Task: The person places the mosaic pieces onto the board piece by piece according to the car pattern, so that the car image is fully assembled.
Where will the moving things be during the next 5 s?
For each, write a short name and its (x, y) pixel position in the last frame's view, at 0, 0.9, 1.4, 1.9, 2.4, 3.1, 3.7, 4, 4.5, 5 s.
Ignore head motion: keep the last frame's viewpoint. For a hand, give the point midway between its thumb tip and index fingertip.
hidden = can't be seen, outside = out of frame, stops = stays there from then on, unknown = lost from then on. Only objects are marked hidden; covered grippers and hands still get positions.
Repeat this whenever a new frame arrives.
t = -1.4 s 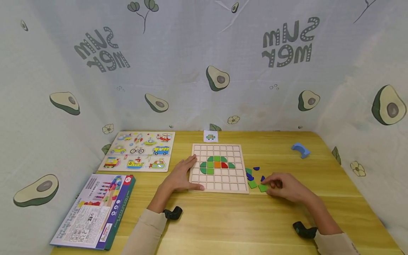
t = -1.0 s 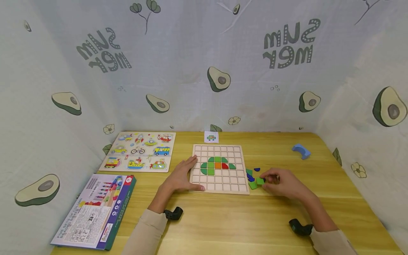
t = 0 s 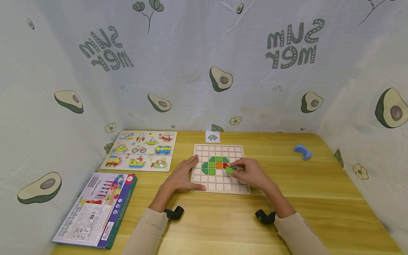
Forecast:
light green square tile: (229, 170) (219, 172) stops
light green square tile: (254, 186) (254, 186) (254, 186) (254, 186) (254, 186) (257, 186) (257, 183) (252, 177) (240, 170) (230, 171)
right hand: (238, 173) (228, 174) (229, 173) (241, 172) (255, 178) (266, 187) (267, 186) (262, 180) (250, 174) (240, 173)

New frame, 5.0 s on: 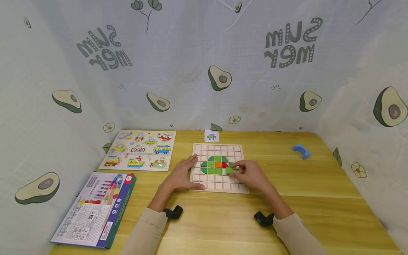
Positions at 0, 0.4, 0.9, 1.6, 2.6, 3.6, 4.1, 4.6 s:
dark green quarter-circle tile: hidden hidden hidden hidden (252, 169) (254, 169) (249, 168) (240, 170)
right hand: (239, 172) (235, 172) (235, 172) (251, 169) (261, 171) (263, 172) (259, 170) (248, 173)

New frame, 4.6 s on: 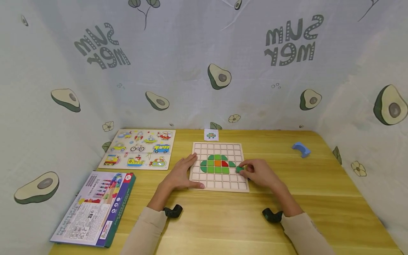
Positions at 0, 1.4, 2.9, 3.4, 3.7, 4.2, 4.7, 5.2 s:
blue semicircle tile: hidden hidden (260, 169) (257, 165) (255, 163) (257, 163) (255, 163) (239, 163)
right hand: (248, 172) (243, 170) (271, 171) (266, 168) (265, 166) (268, 164) (264, 165) (249, 166)

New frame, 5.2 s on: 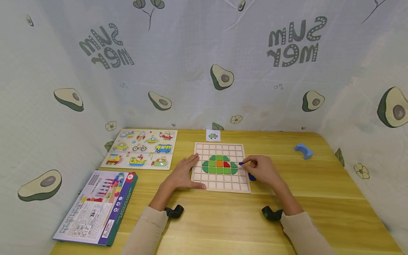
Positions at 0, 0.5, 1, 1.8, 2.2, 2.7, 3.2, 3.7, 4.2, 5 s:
blue semicircle tile: (241, 164) (226, 166) (214, 174) stops
blue semicircle tile: (265, 178) (265, 178) (265, 178) (265, 178) (265, 179) (265, 179) (265, 179) (263, 179) (260, 174) (238, 172)
right hand: (251, 166) (235, 169) (222, 177) (222, 178) (237, 175) (260, 175) (273, 178) (273, 180) (270, 176) (247, 175)

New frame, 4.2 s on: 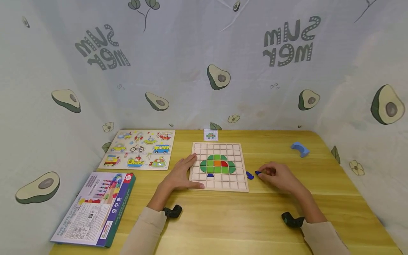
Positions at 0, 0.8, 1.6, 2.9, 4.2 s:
blue semicircle tile: (258, 172) (235, 171) (215, 177) (210, 178) (210, 179)
right hand: (267, 175) (244, 174) (222, 180) (219, 179) (259, 175)

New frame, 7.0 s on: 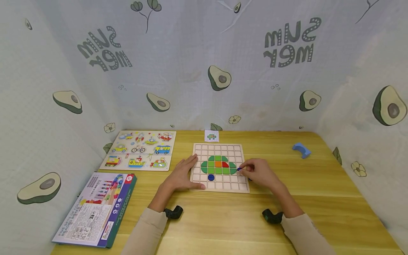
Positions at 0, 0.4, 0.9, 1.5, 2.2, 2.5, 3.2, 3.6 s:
blue semicircle tile: (239, 169) (230, 171) (226, 175) stops
right hand: (248, 172) (238, 175) (234, 179) (234, 179) (248, 177) (256, 177) (260, 180) (261, 180)

